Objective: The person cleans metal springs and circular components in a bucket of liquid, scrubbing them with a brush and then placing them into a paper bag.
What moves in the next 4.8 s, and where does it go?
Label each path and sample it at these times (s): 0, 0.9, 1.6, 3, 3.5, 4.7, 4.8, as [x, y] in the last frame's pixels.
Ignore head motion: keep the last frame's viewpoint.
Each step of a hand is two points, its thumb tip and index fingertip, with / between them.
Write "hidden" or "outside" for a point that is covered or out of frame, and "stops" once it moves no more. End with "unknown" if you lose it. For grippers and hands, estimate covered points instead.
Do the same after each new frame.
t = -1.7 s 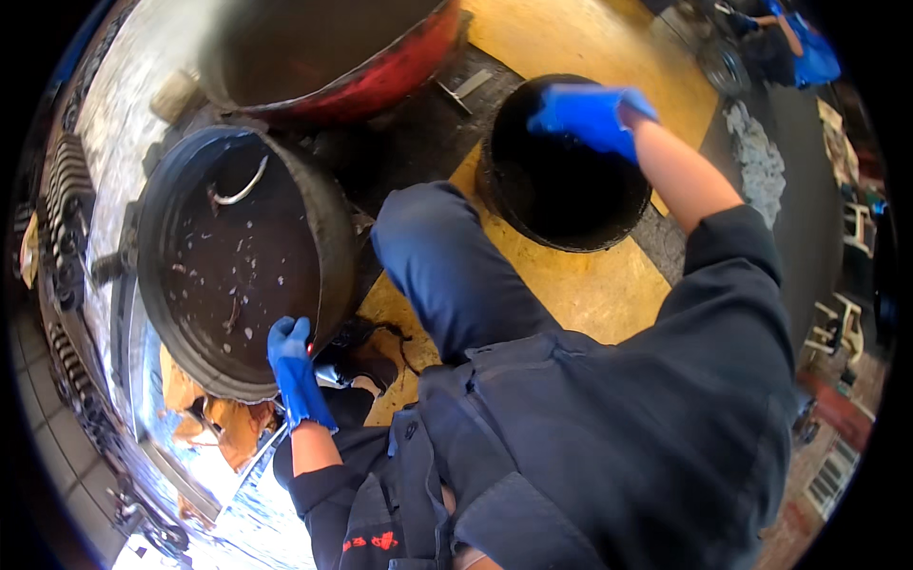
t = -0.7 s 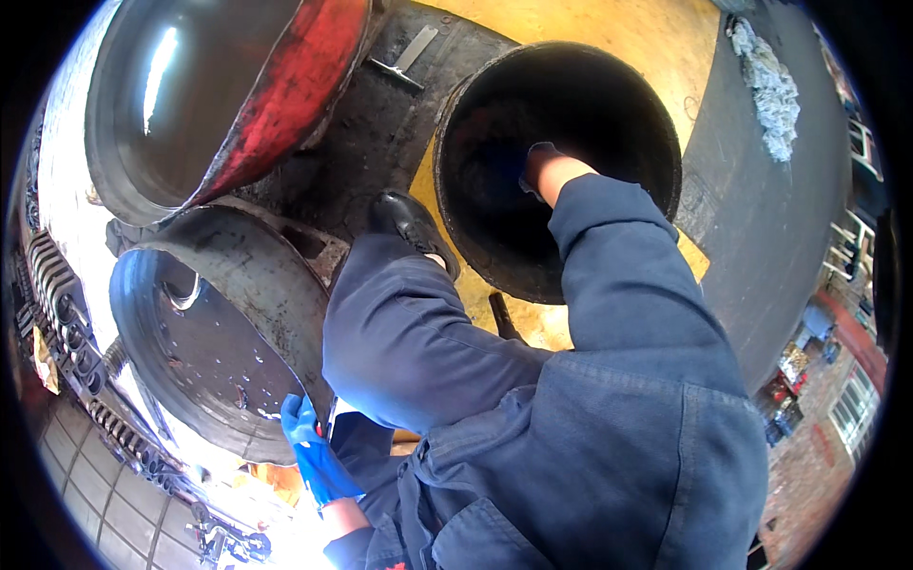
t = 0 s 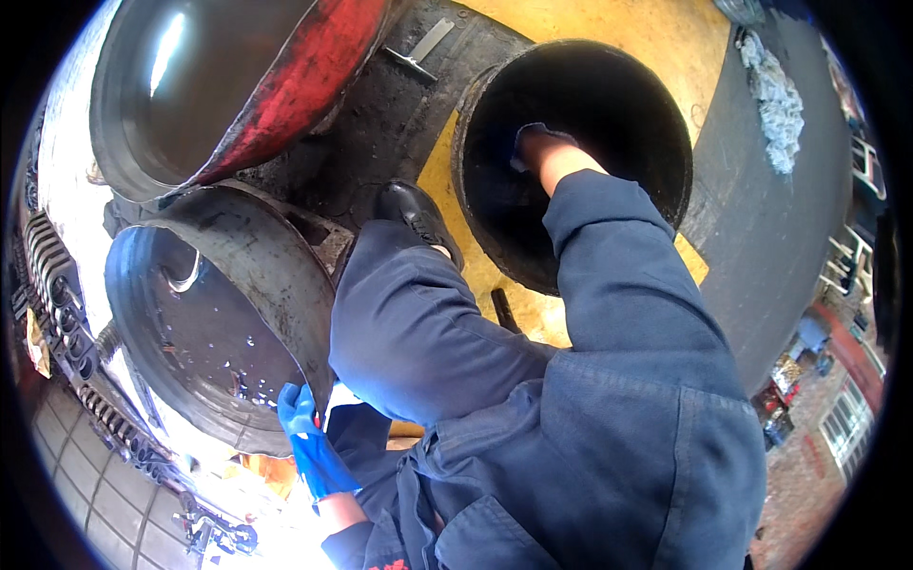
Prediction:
brush with red-tipped black handle: [315, 419] [318, 423] [317, 402] [321, 390] [319, 379] stops
left hand: [304, 388]/[291, 384] [303, 391]/[291, 387] [304, 374]/[293, 371] [297, 385]/[290, 381] [300, 383]/[293, 375] [237, 433]/[230, 424] [231, 448]/[224, 439]
right hand: [489, 157]/[488, 144] [508, 157]/[516, 148] [530, 161]/[542, 155] [553, 170]/[550, 152] [221, 196]/[268, 106] [277, 366]/[231, 350] [277, 368]/[230, 354]

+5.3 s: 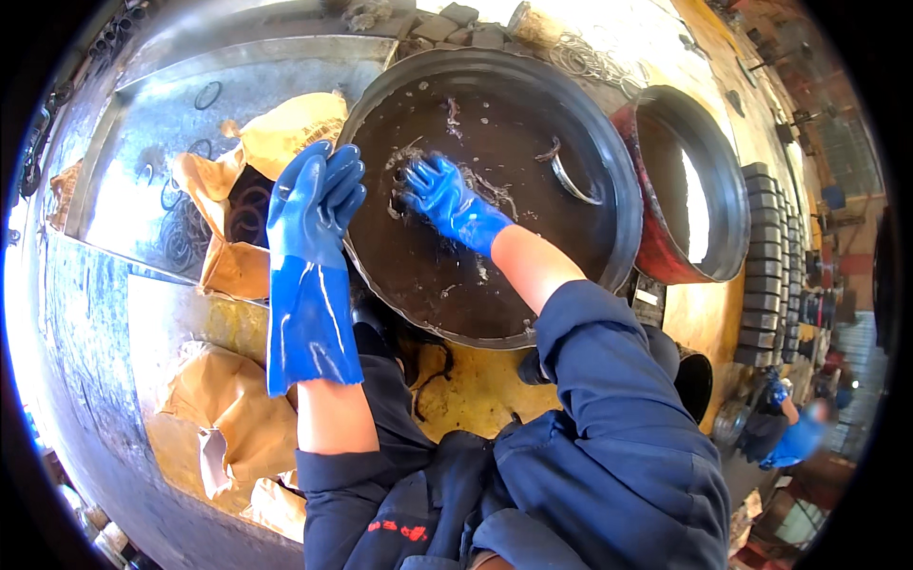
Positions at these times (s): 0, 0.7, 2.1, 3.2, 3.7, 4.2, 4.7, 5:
stack of metal rings: [572, 182] [572, 182] [572, 182] [572, 182] [572, 182] [560, 168] [554, 161] [550, 162]
left hand: [308, 163]/[321, 148] [297, 174]/[318, 156] [313, 175]/[338, 151] [332, 167]/[354, 147] [346, 160]/[370, 143] [374, 156]/[394, 146] [376, 157]/[397, 144] [379, 164]/[401, 149]
right hand: [419, 198]/[405, 186] [420, 106]/[439, 92] [440, 110]/[466, 86] [517, 130]/[515, 125] [490, 131]/[497, 120] [557, 190]/[568, 184] [547, 192]/[556, 181] [550, 198]/[555, 184]

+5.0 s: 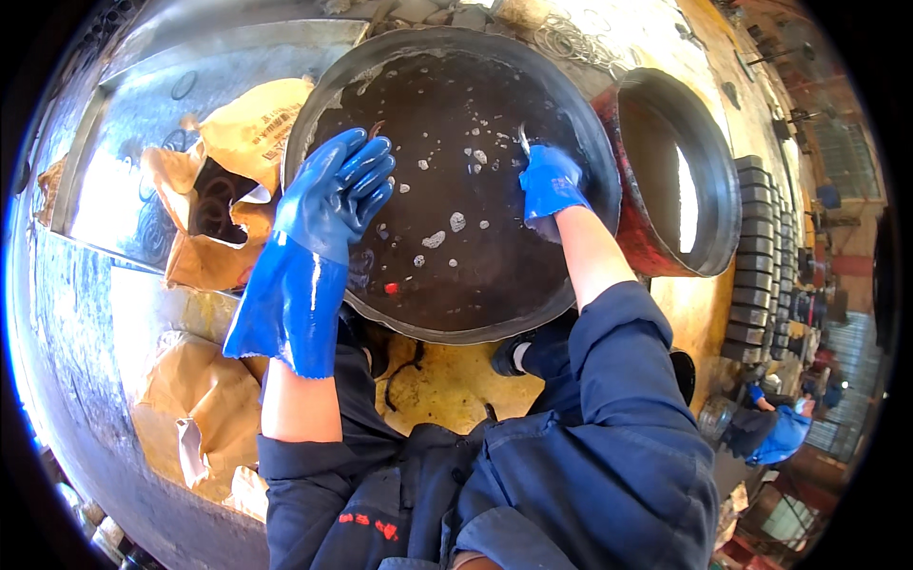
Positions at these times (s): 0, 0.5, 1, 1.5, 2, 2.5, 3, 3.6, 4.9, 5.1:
bunch of metal rings: hidden hidden [554, 166] [526, 196] [444, 235] [439, 228] [421, 217] [429, 202] [374, 167] [357, 158]
stack of metal rings: [526, 147] [530, 150] [569, 159] [568, 197] [475, 235] [478, 229] [500, 223] [485, 228] [518, 142] [533, 150]
left hand: [329, 152]/[354, 135] [338, 149]/[368, 133] [352, 149]/[378, 135] [437, 170]/[454, 176] [449, 202]/[464, 204] [449, 207]/[469, 207] [442, 203]/[455, 203] [454, 211]/[451, 208] [399, 187]/[396, 187] [381, 175]/[378, 174]
right hand: [526, 185]/[532, 170] [527, 174]/[533, 160] [559, 164]/[561, 142] [558, 206]/[555, 170] [447, 263]/[439, 232] [467, 242]/[450, 235] [481, 226]/[464, 221] [468, 245]/[458, 257] [537, 163]/[535, 161] [545, 181]/[548, 172]

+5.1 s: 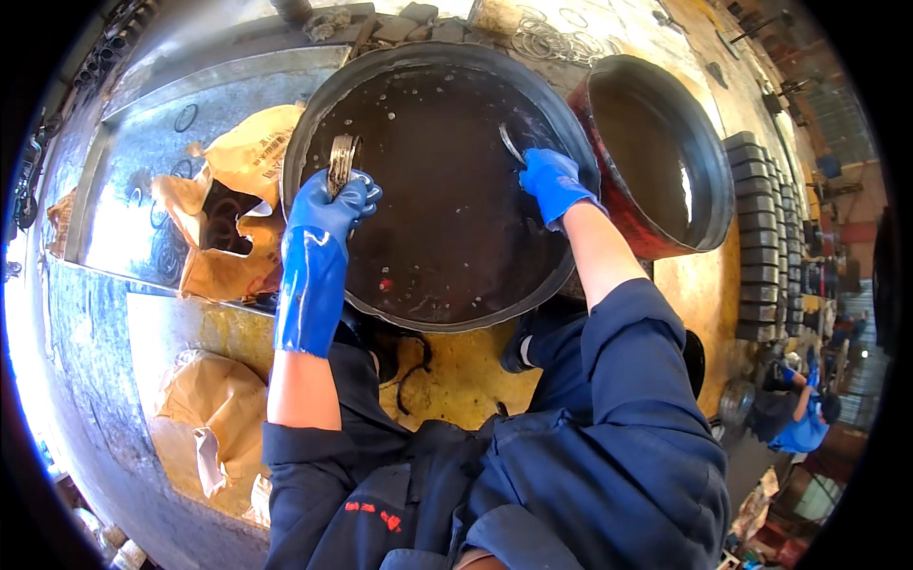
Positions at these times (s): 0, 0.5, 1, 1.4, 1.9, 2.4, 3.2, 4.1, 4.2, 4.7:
brush with red-tipped black handle: [385, 285] [385, 285] [446, 236] [499, 197] [528, 207] [443, 233] [482, 241] [493, 209] [502, 209] [516, 204]
bunch of metal rings: [342, 167] [345, 159] [384, 199] [425, 216] [437, 227] [399, 269] [411, 269] [426, 263] [427, 254] [404, 262]
left hand: [364, 179]/[363, 180] [354, 177]/[343, 163] [381, 190]/[381, 179] [439, 234]/[442, 221] [435, 236]/[440, 219] [385, 200]/[407, 211] [402, 206]/[425, 239] [428, 223]/[440, 240] [433, 233]/[441, 241] [404, 255]/[409, 246]
right hand: [528, 175]/[532, 166] [433, 268]/[414, 236] [449, 252]/[453, 246] [485, 182]/[475, 184] [504, 198]/[492, 204] [426, 234]/[430, 238] [467, 260]/[471, 254] [475, 208]/[479, 213] [479, 211]/[486, 213] [497, 200]/[489, 208]

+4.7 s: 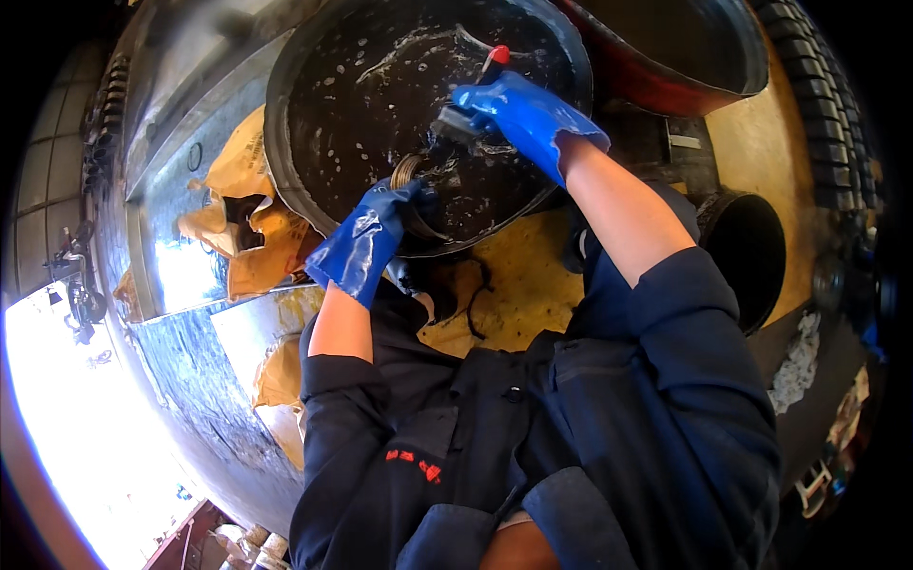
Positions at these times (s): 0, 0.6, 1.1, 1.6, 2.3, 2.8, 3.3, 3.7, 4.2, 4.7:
brush with red-tipped black handle: [472, 97] [430, 119] [471, 111] [494, 89] [458, 110] [466, 113] [485, 90] [403, 150] [423, 147] [413, 142]
bunch of metal rings: [417, 194] [409, 199] [425, 186] [430, 172] [419, 189] [425, 182] [426, 163] [400, 210] [407, 200] [401, 205]
left hand: [412, 187]/[418, 177] [417, 197]/[416, 171] [432, 190]/[434, 167] [423, 178]/[431, 169] [416, 200]/[418, 168] [425, 187]/[431, 164] [435, 177]/[439, 163] [401, 191]/[405, 174] [407, 203]/[410, 172] [408, 203]/[411, 169]
right hand: [460, 101]/[464, 112] [420, 130]/[428, 138] [460, 123]/[471, 127] [478, 92]/[485, 100] [442, 115]/[452, 124] [454, 124]/[461, 128] [485, 95]/[496, 102] [397, 154]/[403, 159] [412, 158]/[420, 152] [402, 146]/[413, 144]

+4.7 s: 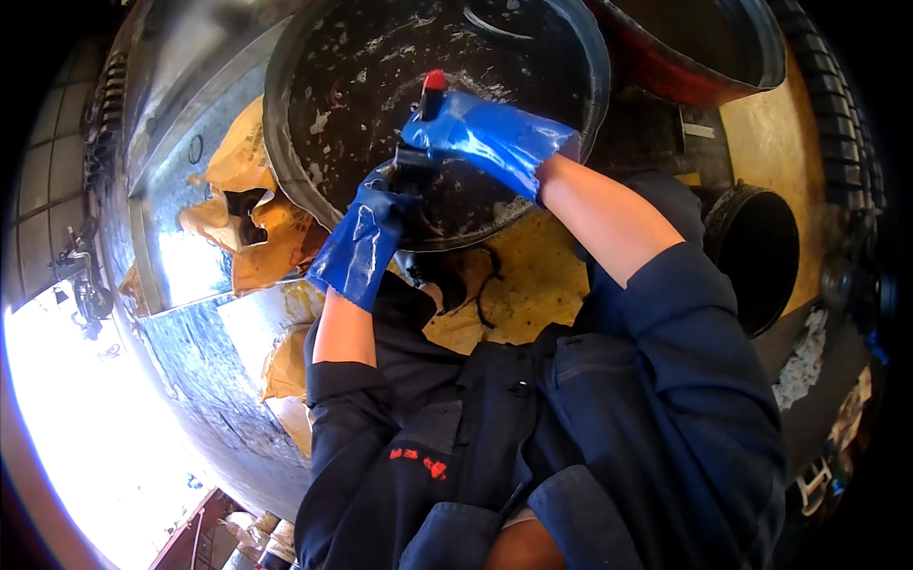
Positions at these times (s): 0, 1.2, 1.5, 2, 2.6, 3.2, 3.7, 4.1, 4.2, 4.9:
brush with red-tipped black handle: [421, 128] [422, 132] [415, 126] [479, 93] [418, 127] [422, 123] [495, 70] [440, 100] [416, 122] [462, 96]
bunch of metal rings: [408, 194] [409, 192] [406, 194] [434, 160] [410, 190] [413, 191] [438, 139] [412, 184] [406, 188] [426, 169]
left hand: [416, 192]/[418, 156] [417, 180]/[419, 158] [410, 186]/[410, 163] [442, 164]/[443, 152] [406, 172]/[410, 159] [417, 176]/[420, 158] [446, 160]/[445, 143] [409, 167]/[412, 155] [409, 169]/[410, 156] [422, 171]/[426, 154]
right hand: [409, 132]/[420, 129] [419, 125]/[424, 128] [402, 123]/[408, 133] [468, 101]/[478, 109] [403, 128]/[407, 129] [411, 129]/[422, 130] [480, 75]/[483, 77] [430, 101]/[432, 111] [405, 124]/[411, 132] [452, 102]/[458, 103]

